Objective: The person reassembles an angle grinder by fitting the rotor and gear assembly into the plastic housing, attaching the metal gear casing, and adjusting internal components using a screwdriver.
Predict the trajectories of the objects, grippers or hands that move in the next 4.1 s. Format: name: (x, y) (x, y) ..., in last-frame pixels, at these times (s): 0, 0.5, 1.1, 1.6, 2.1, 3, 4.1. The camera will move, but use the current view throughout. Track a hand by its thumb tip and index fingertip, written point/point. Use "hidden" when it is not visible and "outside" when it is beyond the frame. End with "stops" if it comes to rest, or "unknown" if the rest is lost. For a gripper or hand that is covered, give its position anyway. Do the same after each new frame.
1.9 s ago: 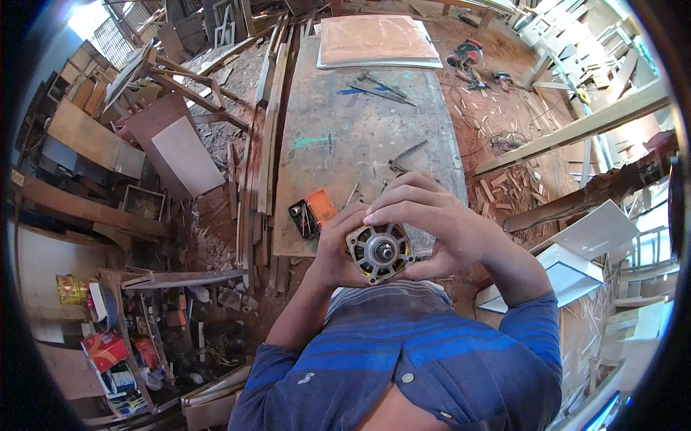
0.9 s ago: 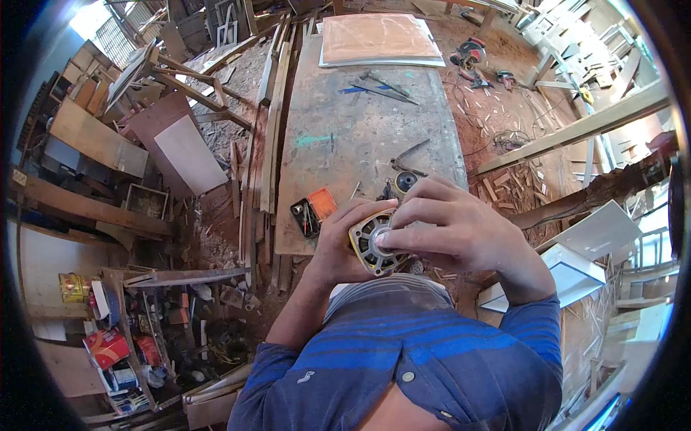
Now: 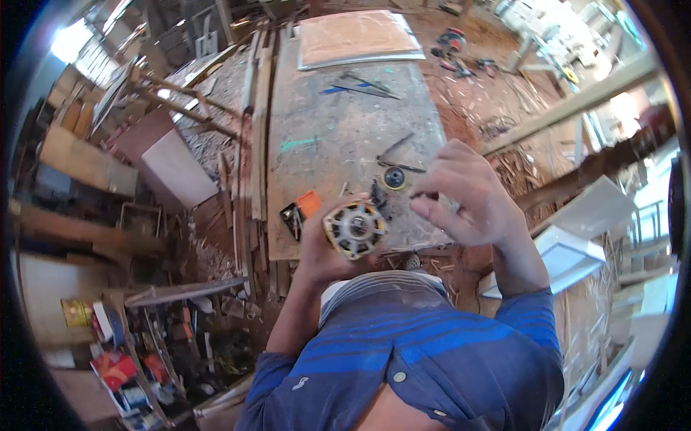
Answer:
yellow angle grinder body: (354, 230) (360, 235) (372, 229) (388, 223) (374, 234) (361, 242) (358, 259)
silver metal gear casing: (450, 222) (450, 222) (445, 226) (448, 200) (411, 221) (382, 231) (338, 187)
left hand: (383, 249)/(369, 201) (369, 249)/(362, 221) (381, 241)/(372, 220) (403, 238)/(392, 208) (395, 251)/(388, 212) (393, 269)/(379, 216) (344, 234)/(361, 190)
right hand: (420, 209)/(425, 197) (475, 223)/(479, 216) (444, 234)/(450, 215) (448, 214)/(450, 178) (414, 242)/(399, 199) (393, 258)/(377, 212) (387, 220)/(379, 181)

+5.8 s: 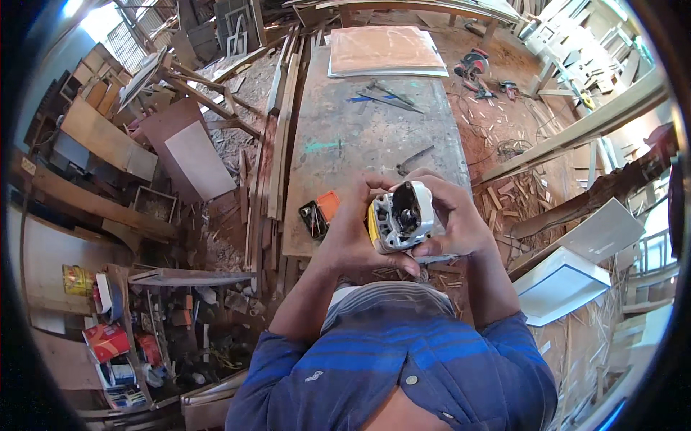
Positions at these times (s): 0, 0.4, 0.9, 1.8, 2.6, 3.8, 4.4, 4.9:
yellow angle grinder body: (377, 224) (358, 234) (357, 217) (306, 264) (307, 263) (386, 244) (379, 245) (374, 246)
silver metal gear casing: (405, 214) (350, 207) (324, 177) (273, 244) (287, 246) (399, 233) (406, 232) (408, 232)
black cloth scrap: (392, 202) (392, 202) (392, 202) (392, 202) (401, 189) (436, 186) stops
left hand: (418, 273)/(392, 184) (382, 249)/(343, 189) (359, 219)/(339, 187) (308, 254)/(277, 232) (314, 263)/(288, 230) (391, 253)/(389, 229) (391, 254)/(387, 221) (383, 341)/(381, 334)
right hand: (416, 259)/(399, 190) (422, 229)/(417, 169) (368, 259)/(353, 226) (419, 226)/(420, 224) (409, 191)/(417, 188) (419, 239)/(423, 232) (417, 242)/(420, 231) (416, 244)/(420, 227)

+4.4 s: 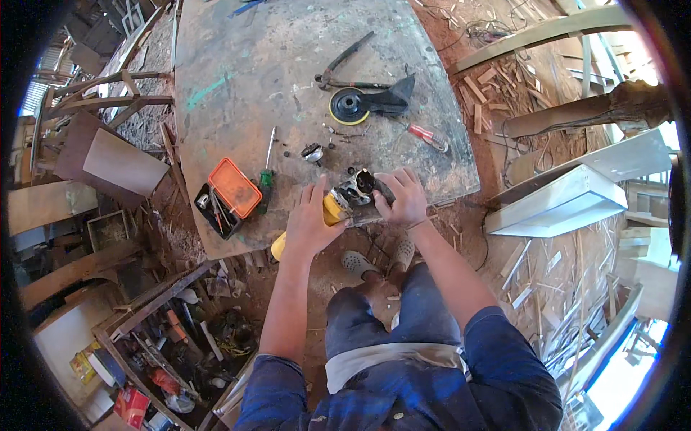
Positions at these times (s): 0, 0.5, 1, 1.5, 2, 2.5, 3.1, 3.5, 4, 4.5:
yellow angle grinder body: (322, 215) (311, 224) (311, 224) (315, 204) (314, 198) (317, 204) (324, 223) (328, 223) (327, 209) (328, 212)
left hand: (344, 222)/(322, 175) (368, 324)/(364, 315) (357, 269)/(346, 254) (349, 215)/(316, 183) (339, 207)/(322, 175) (344, 211)/(331, 179) (349, 219)/(336, 199) (351, 217)/(340, 196) (348, 207)/(336, 175) (349, 209)/(334, 174)
right hand: (381, 195)/(382, 176) (379, 199)/(379, 171) (381, 195)/(381, 166) (380, 196)/(377, 171) (361, 205)/(350, 173) (359, 208)/(350, 178) (362, 218)/(350, 200) (362, 215)/(351, 195) (368, 207)/(359, 177) (365, 206)/(357, 175)

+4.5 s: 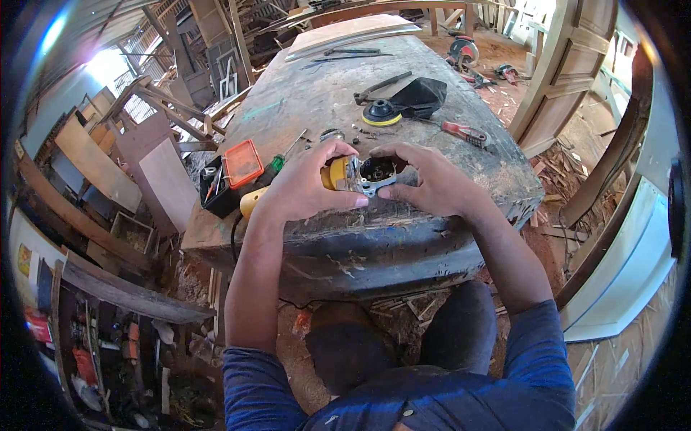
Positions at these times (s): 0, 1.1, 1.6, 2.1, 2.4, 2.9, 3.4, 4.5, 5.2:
yellow angle grinder body: (326, 178) (329, 179) (332, 178) (313, 192) stops
red-handled screwdriver: (455, 129) (445, 127) (439, 139) (438, 121) (444, 124) (446, 138) (439, 138) (448, 136) (448, 136)
green-handled screwdriver: (279, 161) (279, 161) (279, 161) (279, 161) (279, 161) (279, 161) (272, 133) (457, 85) (448, 91)
left hand: (361, 205)/(350, 158) (363, 204)/(356, 150) (359, 204)/(356, 143) (335, 173)/(335, 130) (329, 127)/(326, 124) (312, 135)/(310, 126) (277, 143)/(271, 122) (317, 311)/(310, 312) (365, 134)/(366, 128)
right hand: (383, 199)/(376, 153) (458, 131)/(456, 123) (450, 146)/(443, 132) (450, 135)/(444, 119) (458, 134)/(451, 121) (461, 142)/(455, 131) (446, 140)/(448, 130) (456, 112)/(468, 96) (454, 116)/(465, 101)

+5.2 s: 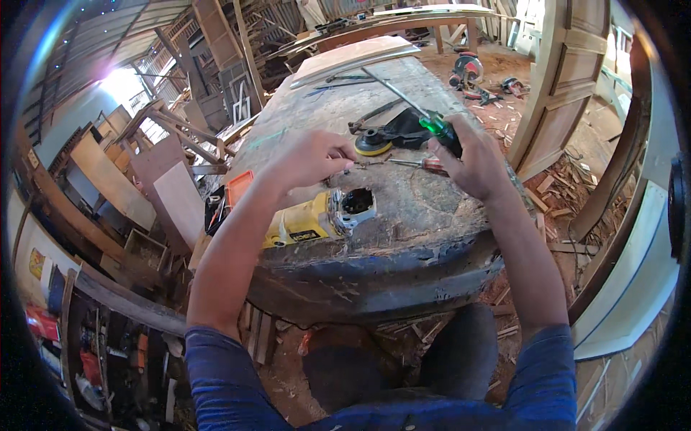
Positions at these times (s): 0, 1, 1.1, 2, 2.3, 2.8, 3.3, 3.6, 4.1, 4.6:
green-handled screwdriver: (429, 119) (416, 159) (414, 160) (420, 164) (421, 166) (435, 194) (435, 195) (430, 196) stops
small dark screw: hidden (338, 170) (338, 172) (336, 183) (342, 189) (355, 215) (357, 214) (353, 214) (352, 213) hidden
left hand: (353, 165)/(355, 159) (335, 189)/(334, 177) (334, 192)/(335, 181) (335, 192)/(334, 182) (339, 197)/(338, 185) (354, 225)/(356, 211) (353, 220)/(355, 210) (351, 219)/(350, 211) (350, 217)/(346, 211) (347, 229)/(346, 181)
right hand: (438, 143)/(450, 126) (433, 172)/(443, 147) (435, 169)/(446, 148) (443, 173)/(451, 150) (445, 174)/(452, 150) (462, 198)/(468, 173) (458, 201)/(464, 177) (454, 202)/(459, 177) (458, 195)/(462, 163) (472, 165)/(465, 169)

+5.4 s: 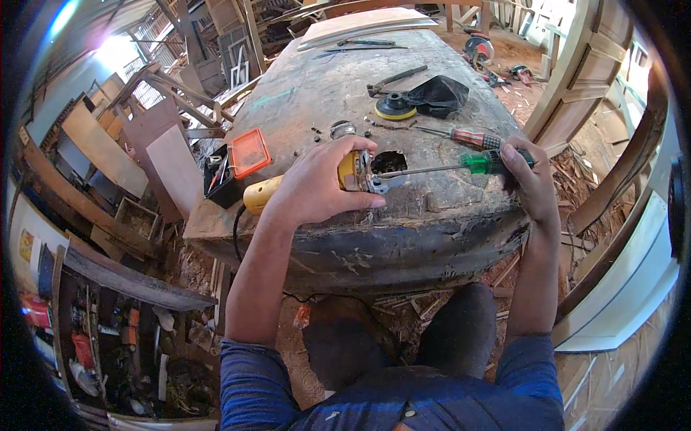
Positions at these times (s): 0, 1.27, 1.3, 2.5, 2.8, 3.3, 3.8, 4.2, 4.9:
right hand: (499, 151)/(498, 150) (508, 131)/(497, 149) (505, 137)/(495, 150) (504, 152)/(499, 156) (509, 146)/(503, 162) (497, 153)/(492, 153) (501, 155)/(493, 152) (505, 141)/(497, 159) (501, 148)/(496, 162)

